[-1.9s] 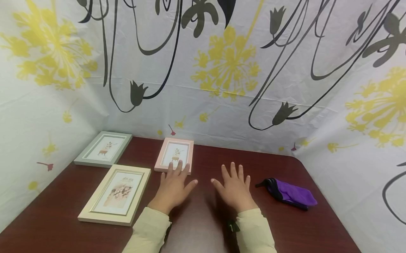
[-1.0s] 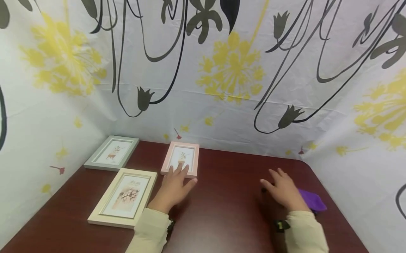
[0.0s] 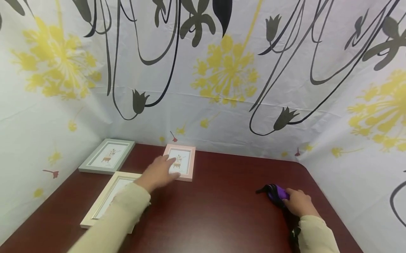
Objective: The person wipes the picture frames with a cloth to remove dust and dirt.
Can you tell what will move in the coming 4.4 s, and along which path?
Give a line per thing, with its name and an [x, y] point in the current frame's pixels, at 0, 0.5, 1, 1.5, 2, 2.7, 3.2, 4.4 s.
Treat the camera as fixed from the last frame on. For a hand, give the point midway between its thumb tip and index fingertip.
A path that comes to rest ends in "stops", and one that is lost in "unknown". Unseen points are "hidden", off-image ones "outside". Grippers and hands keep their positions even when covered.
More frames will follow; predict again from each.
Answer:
pink picture frame: [177, 162] [178, 162] [180, 162] [188, 168] [202, 180] [207, 190] [207, 193] [208, 202]
purple cloth with black trim: [283, 196] [284, 196] [283, 196] [279, 197] [271, 197] [269, 199] [269, 199] [251, 186]
left hand: [180, 167] [168, 175] [168, 173] [176, 179] [188, 192] [193, 190] [194, 197] [194, 201]
right hand: [288, 196] [288, 196] [287, 197] [284, 198] [276, 200] [273, 198] [273, 199] [258, 186]

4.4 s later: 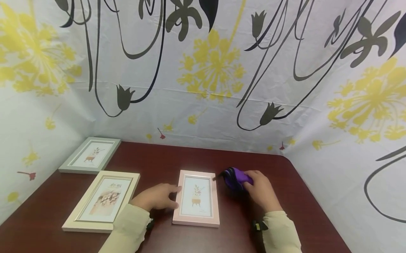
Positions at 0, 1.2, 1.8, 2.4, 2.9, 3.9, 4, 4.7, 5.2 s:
purple cloth with black trim: [239, 180] [207, 186] [205, 190] [206, 197] [204, 204] [206, 201] [206, 197] [205, 184] [205, 185]
right hand: [246, 179] [215, 176] [212, 187] [213, 198] [212, 207] [215, 204] [215, 201] [212, 185] [212, 186]

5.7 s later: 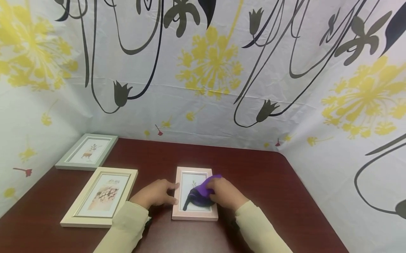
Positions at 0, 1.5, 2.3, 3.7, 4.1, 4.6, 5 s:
purple cloth with black trim: [204, 192] [204, 196] [202, 180] [203, 194] [202, 181] [202, 181] [201, 168]
right hand: [212, 195] [212, 197] [209, 179] [210, 195] [208, 181] [210, 177] [209, 167]

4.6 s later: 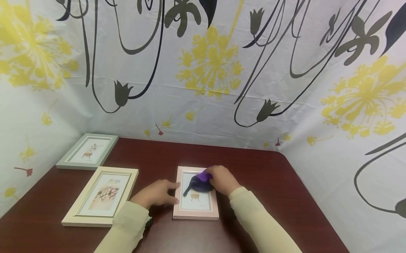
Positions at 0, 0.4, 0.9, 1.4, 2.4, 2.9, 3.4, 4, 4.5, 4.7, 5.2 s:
purple cloth with black trim: [203, 181] [201, 168] [197, 173] [183, 172] [198, 171] [191, 170] [176, 170] [200, 170] [191, 170] [182, 169] [189, 171]
right hand: [211, 177] [210, 166] [206, 172] [191, 170] [207, 172] [198, 170] [186, 171] [210, 174] [198, 172] [191, 172] [198, 172]

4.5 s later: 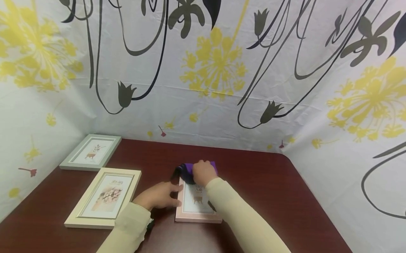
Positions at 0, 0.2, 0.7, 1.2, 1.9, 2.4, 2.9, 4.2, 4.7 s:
purple cloth with black trim: [193, 171] [185, 171] [192, 173] [200, 173] [201, 180] [200, 196] [200, 205] [204, 215] [201, 213]
right hand: [201, 174] [194, 174] [201, 174] [210, 175] [210, 183] [211, 201] [210, 215] [212, 221] [210, 221]

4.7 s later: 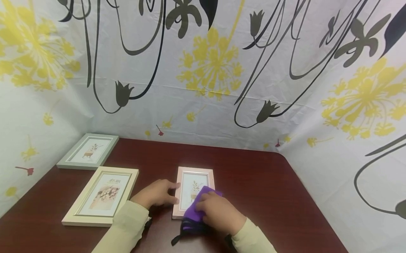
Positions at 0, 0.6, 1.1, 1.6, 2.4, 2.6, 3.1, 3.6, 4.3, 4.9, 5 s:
purple cloth with black trim: [198, 211] [198, 214] [204, 215] [193, 216] [207, 214] [202, 214] [197, 215] [203, 206] [230, 195] [252, 194] [252, 194]
right hand: [207, 218] [204, 217] [211, 217] [200, 219] [216, 215] [209, 215] [203, 215] [208, 201] [238, 188] [256, 197] [255, 197]

